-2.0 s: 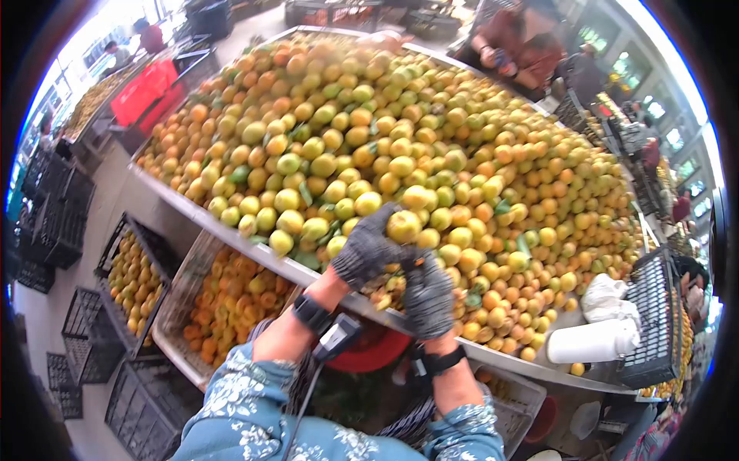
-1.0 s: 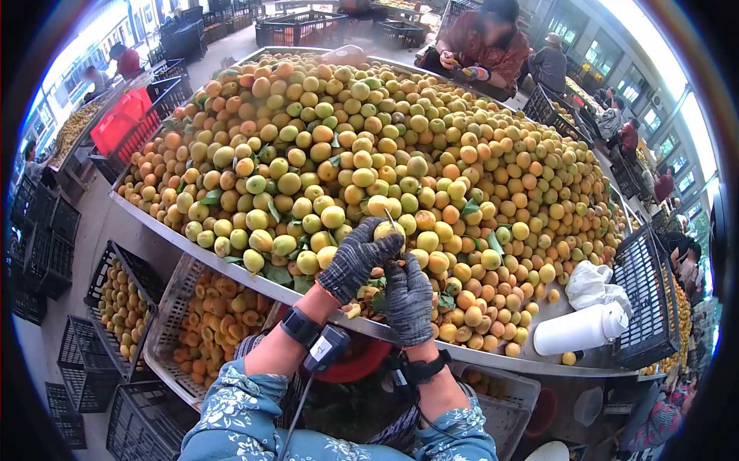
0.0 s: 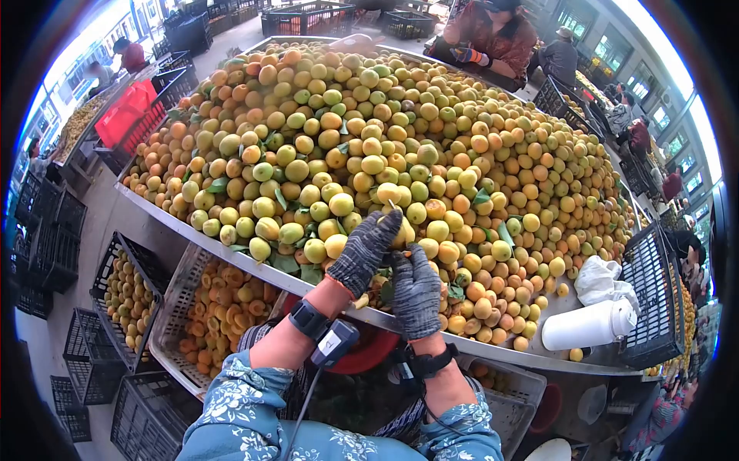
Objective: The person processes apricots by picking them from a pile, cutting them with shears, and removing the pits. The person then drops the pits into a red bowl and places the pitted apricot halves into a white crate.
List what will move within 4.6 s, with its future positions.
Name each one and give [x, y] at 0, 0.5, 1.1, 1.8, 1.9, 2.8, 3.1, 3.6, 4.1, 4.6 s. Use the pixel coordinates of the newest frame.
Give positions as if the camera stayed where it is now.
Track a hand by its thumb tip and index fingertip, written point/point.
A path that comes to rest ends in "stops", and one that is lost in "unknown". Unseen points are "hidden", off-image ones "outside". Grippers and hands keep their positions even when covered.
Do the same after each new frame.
red-handled curved pitting knife: [404, 240] [400, 242] [397, 238] [387, 237] [386, 237] [440, 245] [433, 249] [447, 251] [513, 251] [400, 262]
yellow apricot: [398, 232] [385, 229] [384, 227] [377, 232] [378, 233] [392, 250] [402, 254] [417, 263] [383, 237] [369, 243]
left hand: [391, 217]/[397, 216] [393, 221]/[395, 216] [406, 226]/[399, 218] [392, 229]/[387, 234] [389, 234]/[389, 236] [389, 221]/[399, 240] [413, 243]/[422, 261] [397, 248]/[416, 254] [369, 216]/[395, 228] [344, 225]/[358, 220]
right hand: [397, 257]/[401, 250] [392, 257]/[395, 246] [394, 255]/[398, 248] [378, 261]/[370, 255] [373, 265]/[367, 260] [412, 263]/[426, 240] [400, 276]/[410, 246] [412, 277]/[413, 261] [485, 261]/[484, 252] [407, 275]/[409, 265]

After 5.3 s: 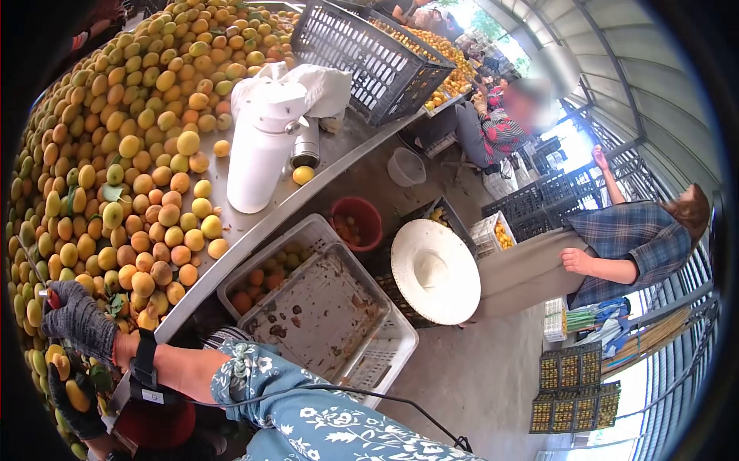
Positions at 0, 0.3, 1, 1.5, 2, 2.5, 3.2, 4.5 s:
red-handled curved pitting knife: [47, 294] [49, 284] [46, 283] [47, 279] [46, 284] [45, 283] [60, 261] hidden
yellow apricot: [69, 383] [69, 376] [63, 374] [68, 377] [69, 375] [70, 374] [94, 380] [105, 420]
left hand: [74, 376]/[52, 359] [73, 373]/[54, 354] [74, 379]/[56, 358] [64, 365]/[63, 347] [60, 368]/[62, 351] [64, 369]/[66, 352] [132, 425]/[125, 408] [113, 400]/[97, 381]
right hand: [51, 318]/[46, 294] [48, 306]/[46, 293] [50, 312]/[55, 305] [45, 306]/[52, 301] [46, 315]/[53, 311] [45, 315]/[52, 311] [50, 268]/[47, 280] unknown

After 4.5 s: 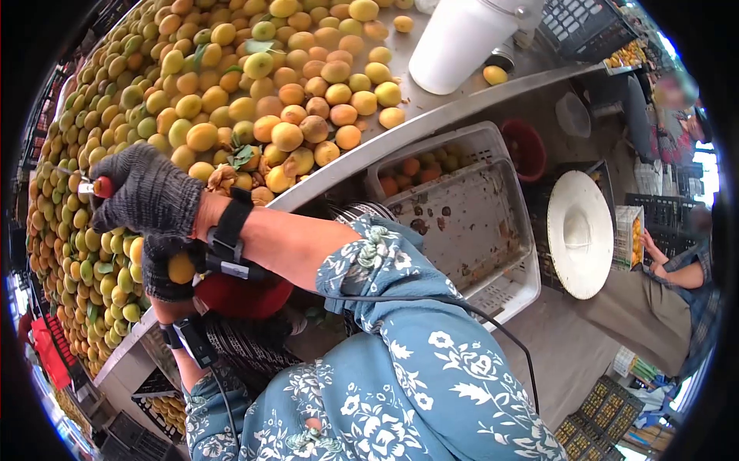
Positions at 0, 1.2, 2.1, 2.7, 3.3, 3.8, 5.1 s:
red-handled curved pitting knife: [91, 187] [240, 210] [478, 255] [488, 276] [496, 277] [504, 229] [360, 50]
yellow apricot: [173, 265] [253, 335] [304, 386] [308, 372] [404, 288] [403, 198] [337, 124]
stained metal tray: [460, 228] [460, 228] [452, 232] [439, 220] [445, 226] [460, 245] [445, 253]
left hand: [193, 245]/[182, 222] [245, 314]/[252, 286] [308, 370]/[317, 336] [311, 355]/[326, 325] [448, 265]/[435, 248] [441, 185]/[422, 172] [361, 100]/[334, 59]
right hand: [101, 217]/[101, 198] [199, 252]/[207, 245] [463, 261]/[467, 258] [478, 275]/[482, 274] [482, 275]/[486, 276] [487, 233]/[488, 228] [343, 76]/[348, 63]

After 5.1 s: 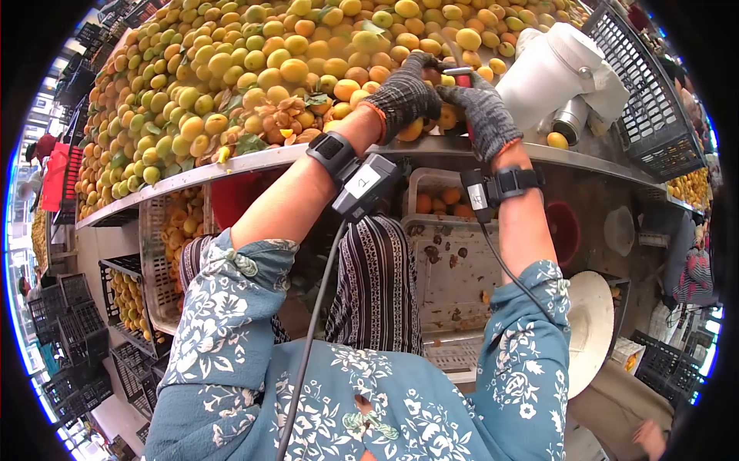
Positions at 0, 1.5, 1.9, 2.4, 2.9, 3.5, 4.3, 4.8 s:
red-handled curved pitting knife: [460, 73] [510, 153] [344, 96] [202, 147] [197, 166] [205, 175] [203, 182] [189, 183]
yellow apricot: [412, 124] [407, 224] [337, 197] [235, 231] [230, 242] [220, 244] [216, 260] [206, 262]
left hand: [441, 114]/[435, 70] [479, 212]/[485, 182] [375, 159]/[383, 146] [242, 185]/[256, 179] [231, 202]/[246, 193] [232, 209]/[241, 200] [221, 222]/[229, 209] [206, 222]/[213, 210]
right hand: [435, 87]/[445, 80] [471, 155]/[471, 136] [408, 101]/[395, 85] [369, 44]/[354, 28] [430, 61]/[430, 51] [370, 23]/[378, 7] [240, 37]/[238, 33] [236, 54]/[244, 48]

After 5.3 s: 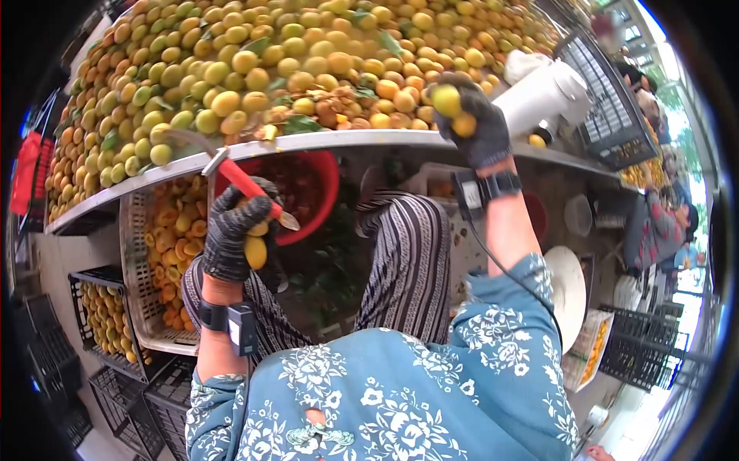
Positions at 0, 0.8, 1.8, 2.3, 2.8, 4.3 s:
red-handled curved pitting knife: [218, 161] [221, 164] [163, 171] [156, 145] [154, 120] [138, 157]
yellow apricot: [256, 243] [255, 248] [203, 232] [189, 193] hidden [178, 198]
handful of small greenish apricots: hidden hidden [126, 105] [199, 25] hidden [194, 79]
left hand: [269, 199]/[272, 187] [263, 199]/[265, 189] [194, 180]/[200, 171] [180, 146]/[188, 141] [173, 122]/[173, 112] [164, 156]/[169, 155]
right hand: [467, 96]/[446, 82] [486, 161]/[483, 159] [130, 111]/[124, 94] [191, 6]/[190, 11] [177, 18]/[188, 9] [193, 78]/[191, 69]

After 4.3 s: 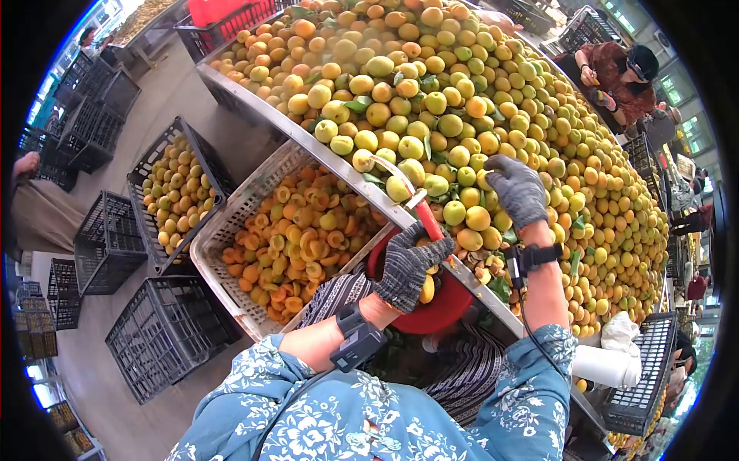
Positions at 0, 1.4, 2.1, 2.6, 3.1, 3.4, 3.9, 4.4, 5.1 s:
red-handled curved pitting knife: [418, 201] [429, 257] [481, 295] [478, 284] [544, 265] [571, 263] [583, 269] [581, 271] [523, 281]
yellow apricot: [427, 282] [427, 325] [433, 357] [431, 351] [436, 308] [348, 260] hidden hidden hidden
yellow-orange apricot: hidden hidden hidden hidden [480, 220] [480, 220] [480, 220] [492, 215] [519, 233]
handful of small greenish apricots: [486, 179] [532, 391] hidden hidden hidden hidden hidden hidden hidden
left hand: [449, 243]/[446, 240] [451, 290]/[446, 290] [475, 341]/[476, 329] [477, 336]/[481, 322] [439, 254]/[465, 283] [352, 214]/[369, 228] [489, 233]/[486, 211] [498, 224]/[488, 203] [520, 251]/[525, 210]
right hand: [489, 179]/[490, 166] [542, 385]/[544, 377] [533, 388]/[529, 379] [472, 305]/[468, 291] [551, 279]/[528, 261] [570, 277]/[550, 263] [580, 283]/[567, 273] [578, 284]/[565, 272] [522, 290]/[519, 289]

